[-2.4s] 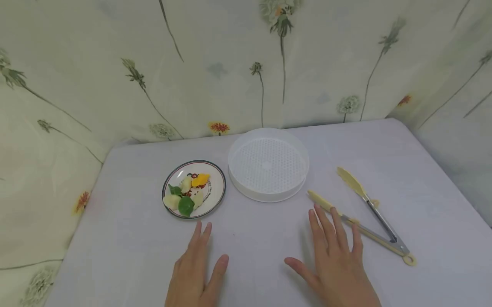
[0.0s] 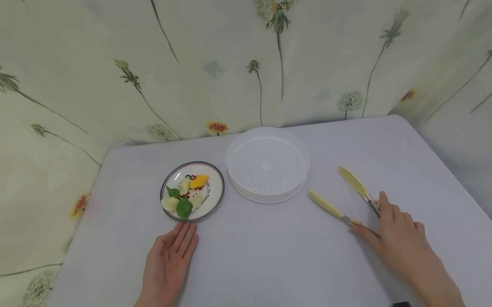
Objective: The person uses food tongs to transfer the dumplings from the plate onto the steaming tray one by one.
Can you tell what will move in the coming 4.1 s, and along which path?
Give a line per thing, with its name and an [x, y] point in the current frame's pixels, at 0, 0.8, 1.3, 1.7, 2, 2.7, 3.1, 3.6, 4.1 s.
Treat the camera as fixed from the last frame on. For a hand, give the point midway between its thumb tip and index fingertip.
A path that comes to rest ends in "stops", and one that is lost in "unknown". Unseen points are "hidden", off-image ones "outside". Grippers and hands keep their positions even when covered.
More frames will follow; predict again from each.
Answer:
metal tongs with yellow tips: [363, 215] [365, 209] [368, 209] [366, 209] [360, 211] [340, 208] [307, 210] [283, 216] [280, 215]
right hand: [371, 209] [367, 210] [368, 211] [366, 208] [363, 213] [343, 211] [313, 216] [288, 220] [286, 218]

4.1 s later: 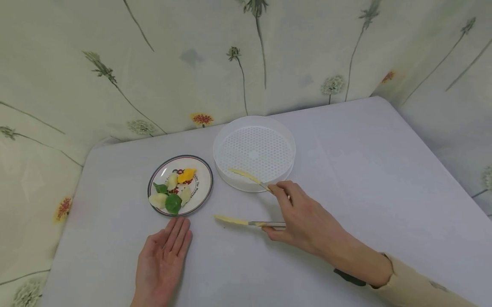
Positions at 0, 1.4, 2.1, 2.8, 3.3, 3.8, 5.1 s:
metal tongs with yellow tips: [266, 206] [220, 201] [219, 198] [217, 199] [221, 196] [243, 176] [260, 170]
white dumpling: [185, 195] [185, 195] [185, 195] [185, 195] [185, 190] [207, 165] [235, 164]
right hand: [275, 206] [233, 202] [234, 200] [234, 201] [240, 198] [259, 180] [276, 174]

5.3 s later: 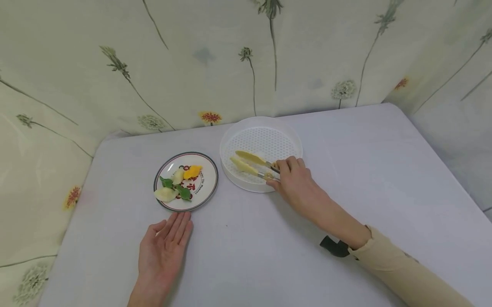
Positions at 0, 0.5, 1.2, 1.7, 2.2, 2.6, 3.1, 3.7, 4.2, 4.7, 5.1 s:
metal tongs with yellow tips: [266, 171] [257, 172] [223, 201] [220, 202] [218, 202] [218, 203] [219, 202] [219, 200] [227, 184] [250, 166] [264, 159]
green dumpling: [184, 193] [184, 193] [184, 193] [184, 193] [184, 193] [185, 192] [184, 192] [181, 192] [183, 173] [209, 152] [227, 145]
right hand: [281, 175] [271, 177] [238, 204] [235, 204] [234, 203] [235, 203] [236, 204] [235, 201] [245, 187] [265, 170] [277, 163]

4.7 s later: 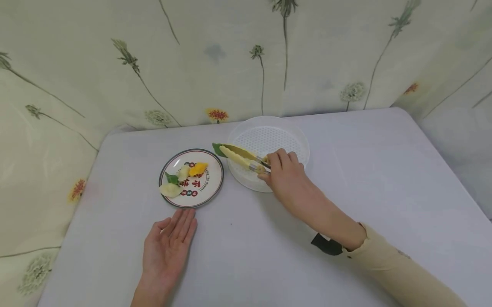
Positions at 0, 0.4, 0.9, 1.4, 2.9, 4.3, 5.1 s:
metal tongs with yellow tips: [258, 165] [272, 158] [273, 159] [271, 159] [225, 177] [228, 177] [274, 152]
green dumpling: [219, 150] [236, 144] [241, 147] stops
yellow dumpling: [198, 169] [198, 169] [198, 169] [198, 169] [198, 169] [198, 167] [246, 134]
right hand: [273, 170] [285, 164] [288, 165] [286, 164] [242, 181] [247, 182] [287, 159]

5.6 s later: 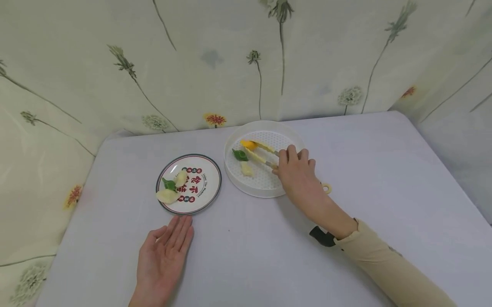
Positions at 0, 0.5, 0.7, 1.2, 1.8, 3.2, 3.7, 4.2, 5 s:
metal tongs with yellow tips: [274, 159] [275, 161] [275, 160] [264, 163] [229, 186] [212, 182] [215, 182] [233, 181] [285, 169]
white dumpling: [181, 178] [181, 178] [181, 178] [181, 178] [181, 178] [181, 179] [182, 178] [196, 171] [248, 155]
right hand: [288, 166] [288, 167] [289, 166] [277, 168] [245, 190] [227, 183] [232, 185] [249, 186] [298, 175]

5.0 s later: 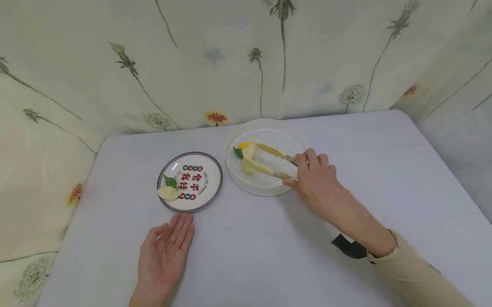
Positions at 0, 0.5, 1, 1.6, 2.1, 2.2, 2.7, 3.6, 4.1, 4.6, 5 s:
metal tongs with yellow tips: [286, 167] [291, 171] [292, 169] [289, 168] [257, 184] [253, 186] [224, 198] [199, 187] [198, 185] [200, 182] [204, 180]
right hand: [299, 173] [305, 175] [307, 174] [301, 173] [272, 186] [267, 189] [240, 200] [215, 188] [213, 185] [218, 182] [223, 183]

